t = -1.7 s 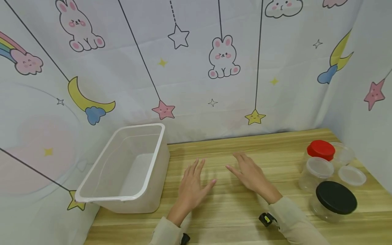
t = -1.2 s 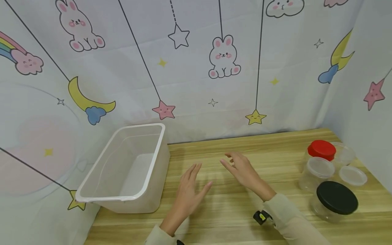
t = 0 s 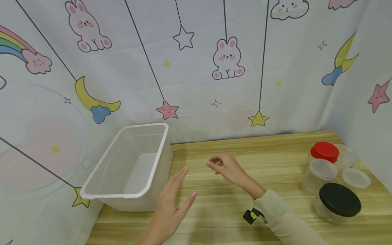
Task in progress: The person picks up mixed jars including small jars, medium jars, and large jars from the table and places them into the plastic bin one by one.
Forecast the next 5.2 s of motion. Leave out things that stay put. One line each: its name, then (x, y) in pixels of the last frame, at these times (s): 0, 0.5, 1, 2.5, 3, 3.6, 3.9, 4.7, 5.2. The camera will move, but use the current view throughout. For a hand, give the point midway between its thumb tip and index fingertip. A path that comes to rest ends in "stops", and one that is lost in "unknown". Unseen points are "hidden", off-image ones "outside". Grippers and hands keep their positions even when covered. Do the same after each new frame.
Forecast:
left hand: (189, 178) (159, 171) (141, 170) (85, 171) (84, 173) (84, 171) (85, 170) (91, 170) (92, 171)
right hand: (204, 161) (189, 164) (180, 165) (160, 171) (158, 171) (151, 173) stops

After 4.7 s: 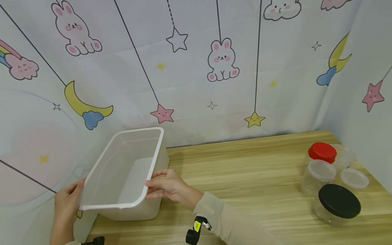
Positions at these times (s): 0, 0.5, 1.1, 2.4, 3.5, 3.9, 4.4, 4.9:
white plastic bin: (126, 174) (126, 174) (127, 174) (129, 176) (130, 176) (131, 176) (132, 177) (134, 176)
left hand: (82, 178) (83, 179) (87, 180) (90, 183) stops
right hand: (145, 180) (146, 179) (148, 179) (153, 178) (154, 179) (156, 179) (157, 180) (159, 180)

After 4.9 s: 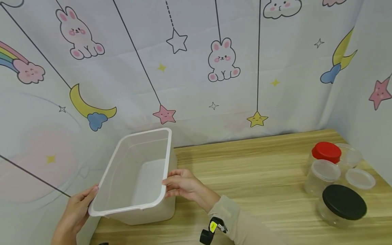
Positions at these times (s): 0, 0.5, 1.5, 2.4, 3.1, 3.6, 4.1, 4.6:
white plastic bin: (136, 176) (138, 176) (142, 177) (145, 177) (147, 177) (148, 177) (150, 177) (152, 177)
left hand: (98, 186) (100, 186) (104, 188) (107, 187) (110, 186) (110, 186) (112, 186) (114, 186)
right hand: (161, 180) (163, 180) (169, 180) (172, 181) (174, 182) (176, 181) (178, 181) (180, 182)

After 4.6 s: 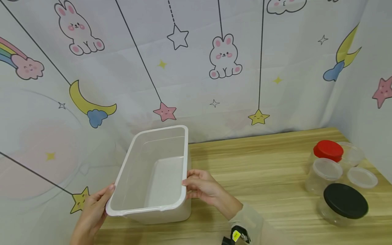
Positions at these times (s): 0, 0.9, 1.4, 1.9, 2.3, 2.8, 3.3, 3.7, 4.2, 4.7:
white plastic bin: (152, 175) (156, 175) (157, 175) (158, 175) (159, 174) (161, 174) (163, 174) (166, 174) (169, 174) (171, 174)
left hand: (114, 183) (117, 183) (119, 183) (120, 182) (121, 182) (123, 182) (128, 182) (128, 181) (130, 182) (133, 182)
right hand: (181, 180) (185, 180) (186, 180) (188, 180) (189, 180) (191, 180) (193, 179) (195, 179) (199, 180) (201, 179)

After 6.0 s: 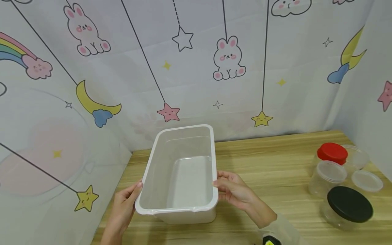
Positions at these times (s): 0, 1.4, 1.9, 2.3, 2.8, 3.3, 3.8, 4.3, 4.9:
white plastic bin: (179, 174) (186, 174) (188, 173) (189, 173) (191, 173) (195, 173) (196, 173) (199, 173) (203, 172)
left hand: (141, 181) (146, 180) (148, 179) (150, 179) (153, 179) (154, 179) (156, 179) (158, 179) (162, 178)
right hand: (209, 180) (216, 180) (218, 179) (219, 179) (222, 179) (224, 179) (226, 179) (228, 179) (233, 178)

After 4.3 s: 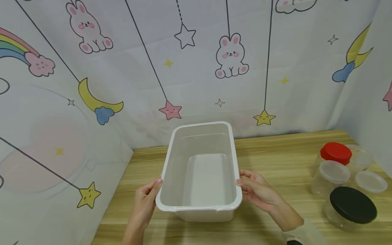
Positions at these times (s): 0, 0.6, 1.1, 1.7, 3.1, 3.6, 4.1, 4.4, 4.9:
white plastic bin: (200, 171) (205, 171) (207, 171) (211, 171) (219, 170) (221, 170) (223, 169) (225, 169) (227, 170)
left hand: (160, 177) (164, 176) (167, 177) (169, 176) (177, 176) (179, 175) (181, 175) stops
right hand: (230, 178) (235, 177) (237, 176) (241, 176) (249, 175) (252, 175) (254, 175) (256, 175) (258, 175)

